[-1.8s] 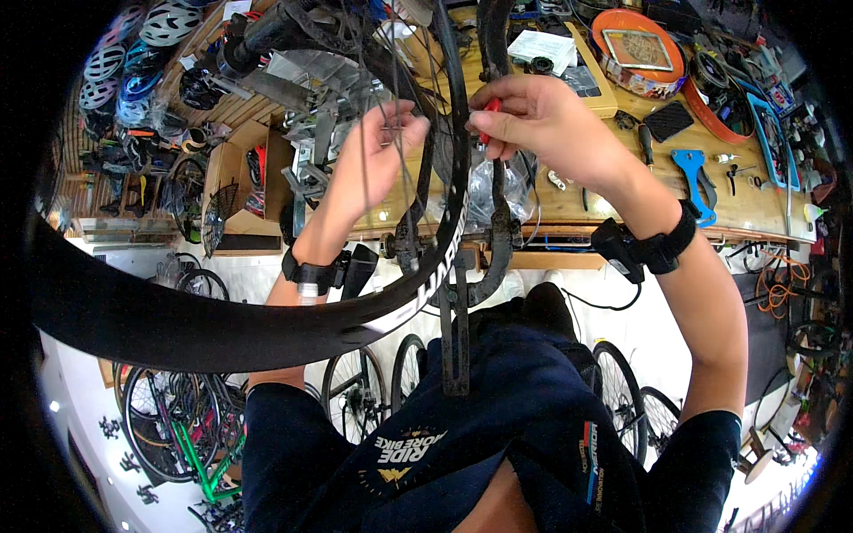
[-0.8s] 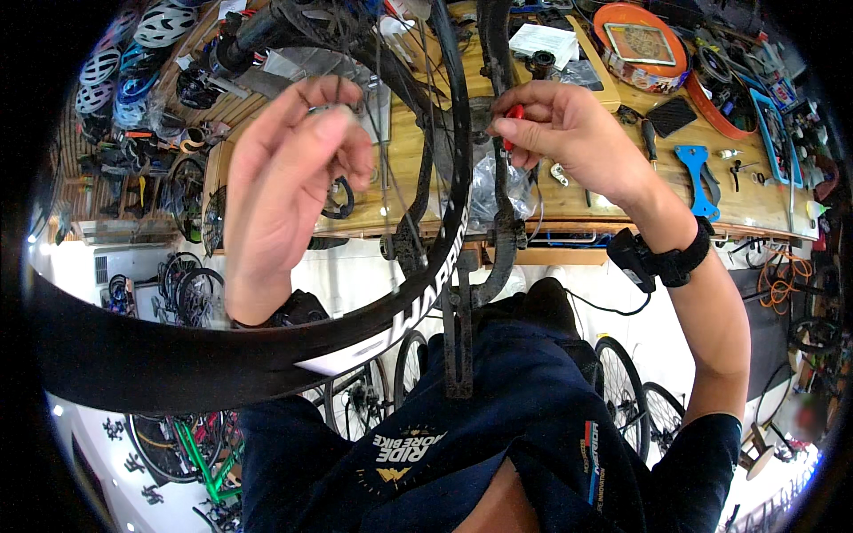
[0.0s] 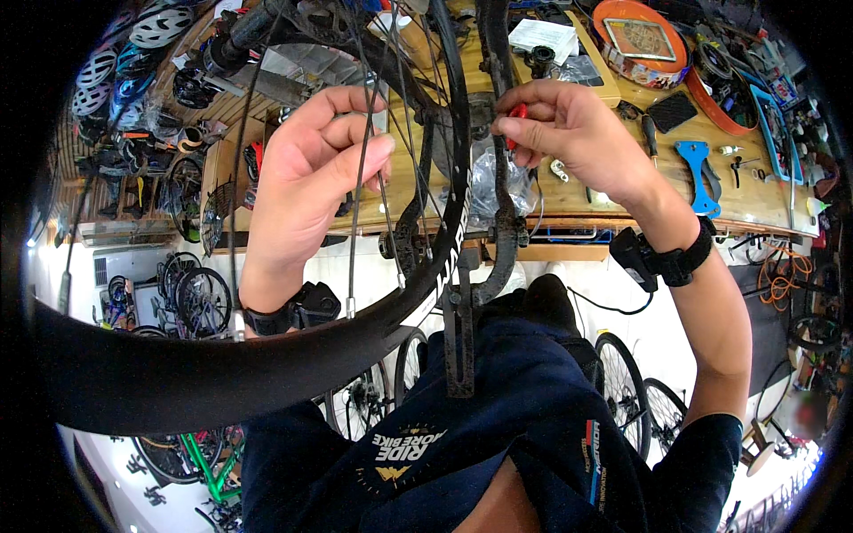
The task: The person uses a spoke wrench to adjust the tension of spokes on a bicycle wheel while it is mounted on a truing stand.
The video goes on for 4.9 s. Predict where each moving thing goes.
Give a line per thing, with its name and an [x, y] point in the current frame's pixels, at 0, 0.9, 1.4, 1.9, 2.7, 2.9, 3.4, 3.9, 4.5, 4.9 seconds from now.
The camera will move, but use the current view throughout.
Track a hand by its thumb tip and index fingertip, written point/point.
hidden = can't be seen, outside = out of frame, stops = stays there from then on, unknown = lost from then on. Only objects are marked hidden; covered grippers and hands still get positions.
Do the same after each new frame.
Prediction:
black bicycle wheel: [320, 361] [315, 374] [315, 367] [319, 359] [319, 359] [317, 355] [305, 360] [300, 354] [299, 366] [310, 352]
red spoke wrench: [514, 125] [486, 142] [490, 141] [494, 144] [475, 163] [459, 171] [442, 199] [430, 205] [435, 207] [452, 191]
left hand: [385, 139]/[384, 104] [364, 134]/[371, 89] [328, 122]/[357, 84] [363, 143]/[370, 95] [368, 142]/[372, 94] [346, 135]/[360, 88] [294, 109]/[349, 70] [288, 97]/[345, 65] [294, 96]/[348, 64] [348, 129]/[365, 87]
right hand: [503, 126]/[498, 119] [471, 145]/[470, 132] [475, 143]/[474, 130] [481, 148]/[479, 130] [465, 168]/[461, 154] [447, 176]/[444, 170] [444, 189]/[420, 193] [431, 202]/[406, 213] [419, 220]/[422, 212] [435, 193]/[440, 188]

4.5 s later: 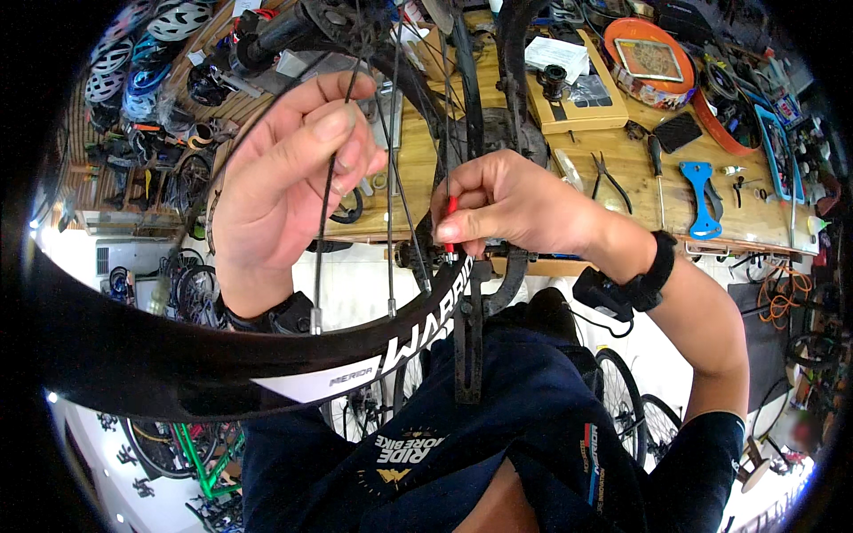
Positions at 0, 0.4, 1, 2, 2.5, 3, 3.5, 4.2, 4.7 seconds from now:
black bicycle wheel: [320, 368] [328, 355] [327, 364] [334, 350] [337, 344] [333, 349] [334, 358] [334, 356] [331, 366]
red spoke wrench: [450, 223] [465, 208] [468, 198] [470, 184] [555, 145] [563, 152] [557, 158] [551, 160] [547, 162]
left hand: [330, 112]/[378, 82] [376, 146]/[391, 104] [387, 156]/[396, 107] [320, 114]/[377, 80] [410, 160]/[405, 117] [363, 88]/[406, 97] [416, 140]/[416, 94] [362, 114]/[385, 83] [418, 152]/[410, 93]
right hand: [436, 234]/[436, 227] [450, 209]/[454, 203] [454, 204]/[459, 193] [449, 193]/[458, 200] [551, 130]/[542, 141] [561, 135]/[554, 143] [550, 147]/[548, 151] [547, 149]/[539, 153] [542, 152]/[535, 155]

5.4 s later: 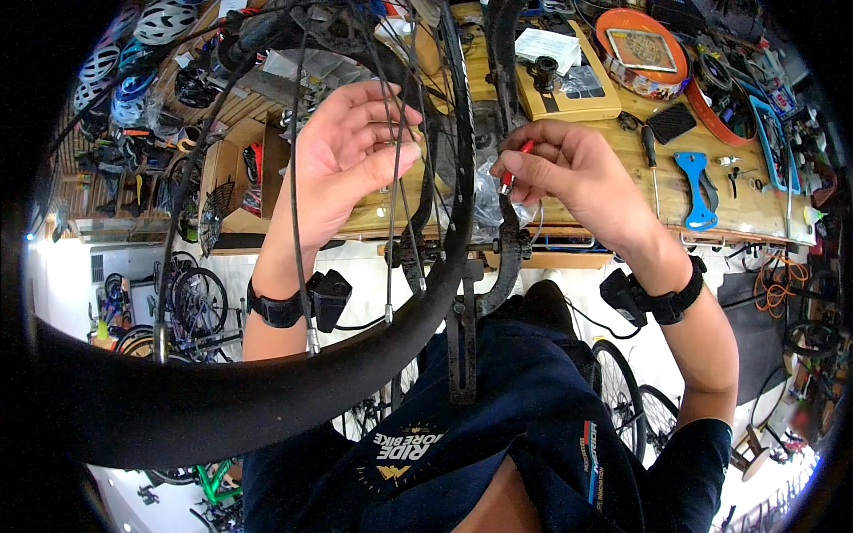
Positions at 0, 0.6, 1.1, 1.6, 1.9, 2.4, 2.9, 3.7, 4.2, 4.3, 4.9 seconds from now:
red spoke wrench: [514, 164] [501, 173] [481, 188] [461, 184] [491, 171] [494, 174] [498, 176] [498, 172] [498, 172] [488, 180] [449, 210]
left hand: [410, 151]/[401, 89] [413, 150]/[402, 89] [426, 152]/[404, 89] [426, 152]/[403, 89] [400, 145]/[391, 88] [371, 130]/[381, 83] [400, 150]/[392, 90] [323, 107]/[369, 72] [376, 139]/[385, 83] [365, 138]/[382, 82] [331, 116]/[373, 79]
right hand: [507, 157]/[507, 158] [490, 169]/[488, 167] [472, 194]/[469, 183] [457, 190]/[450, 181] [485, 175]/[474, 160] unknown

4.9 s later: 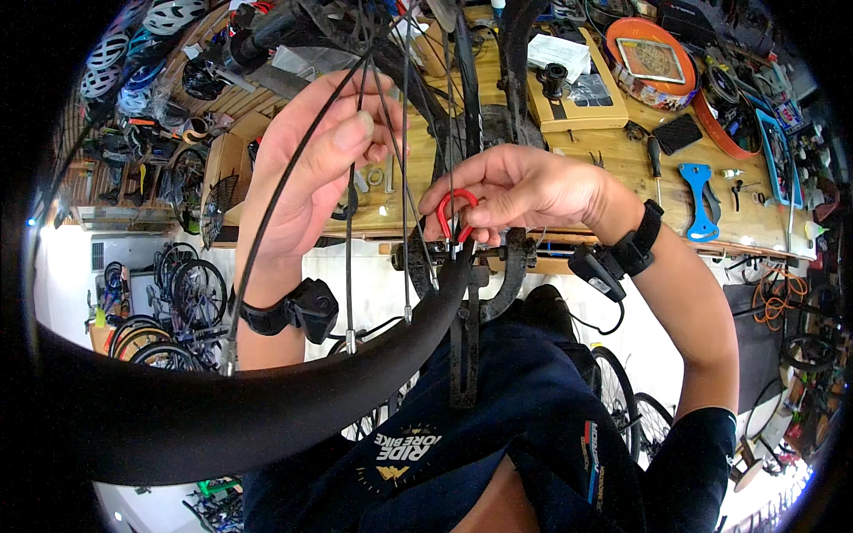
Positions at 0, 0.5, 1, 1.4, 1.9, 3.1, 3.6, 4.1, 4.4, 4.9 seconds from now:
black bicycle wheel: [320, 397] [316, 397] [315, 378] [315, 372] [307, 377] [323, 340] [324, 338] [321, 339] [322, 349] [319, 359]
red spoke wrench: [457, 216] [450, 222] [445, 228] [447, 234] [442, 240] [539, 164] [543, 166] [538, 170] [520, 184] [515, 183]
left hand: [347, 119]/[388, 82] [331, 98]/[389, 74] [307, 81]/[383, 69] [322, 84]/[385, 76] [301, 78]/[378, 63] [446, 144]/[423, 89] [312, 107]/[405, 110] [421, 169]/[432, 122] [412, 169]/[431, 125] [255, 75]/[408, 117]
right hand: [470, 220]/[428, 211] [461, 232]/[418, 222] [455, 230]/[412, 226] [449, 240]/[412, 228] [451, 243]/[418, 246] [543, 143]/[520, 149] [545, 154]/[522, 150] [538, 156]/[519, 161] [515, 172]/[501, 176] [509, 172]/[498, 177]

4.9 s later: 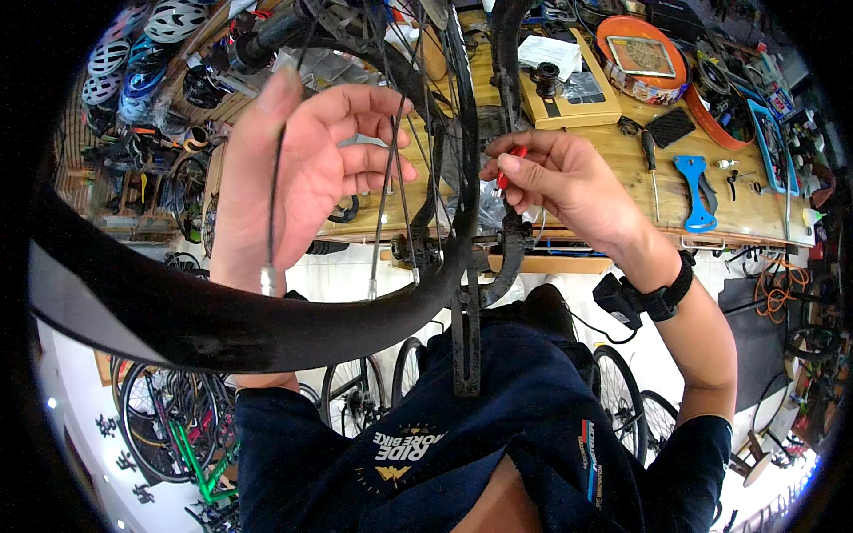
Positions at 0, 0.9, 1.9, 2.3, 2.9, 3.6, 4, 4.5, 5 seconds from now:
black bicycle wheel: [320, 334] [324, 330] [309, 326] [314, 322] [329, 328] [319, 324] [315, 317] [297, 305] [294, 316]
red spoke wrench: [508, 169] [458, 205] [443, 214] [439, 212] [530, 147] [459, 198] [441, 212] [426, 227] [418, 231]
left hand: [266, 64]/[404, 107] [296, 97]/[405, 114] [297, 81]/[407, 106] [287, 79]/[406, 104] [415, 164]/[428, 120] [309, 97]/[407, 111] [287, 74]/[403, 103] [246, 34]/[390, 85] [230, 24]/[378, 74]
right hand: [502, 158]/[492, 165] [451, 205]/[432, 197] [434, 232]/[422, 219] [418, 230]/[437, 224] [517, 135]/[511, 143] [454, 204]/[430, 194] [452, 208]/[402, 208] [461, 215]/[383, 221] [458, 224]/[381, 229]

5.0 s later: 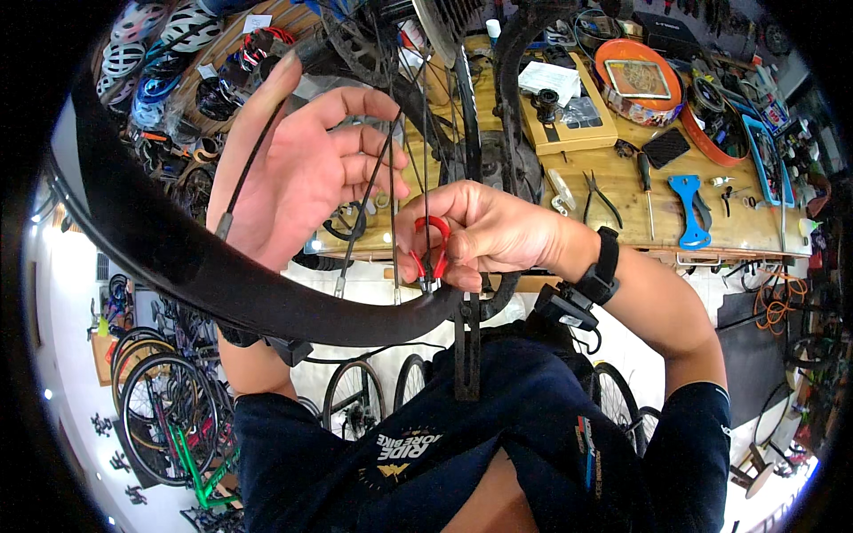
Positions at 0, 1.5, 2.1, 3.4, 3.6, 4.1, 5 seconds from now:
black bicycle wheel: [320, 317] [334, 316] [340, 312] [339, 304] [338, 309] [346, 319] [353, 333]
red spoke wrench: [429, 248] [432, 246] [463, 187] [538, 181] stops
left hand: [271, 56]/[398, 111] [281, 61]/[407, 113] [433, 192]/[445, 151] [404, 132]/[450, 139] [406, 143]/[443, 143] [340, 106]/[375, 100] [352, 134]/[388, 113]
right hand: [464, 242]/[397, 246] [439, 253]/[411, 254] [458, 209]/[458, 203] [533, 190]/[516, 171] [534, 191]/[517, 171] [536, 189]/[519, 171] [537, 197]/[520, 177]

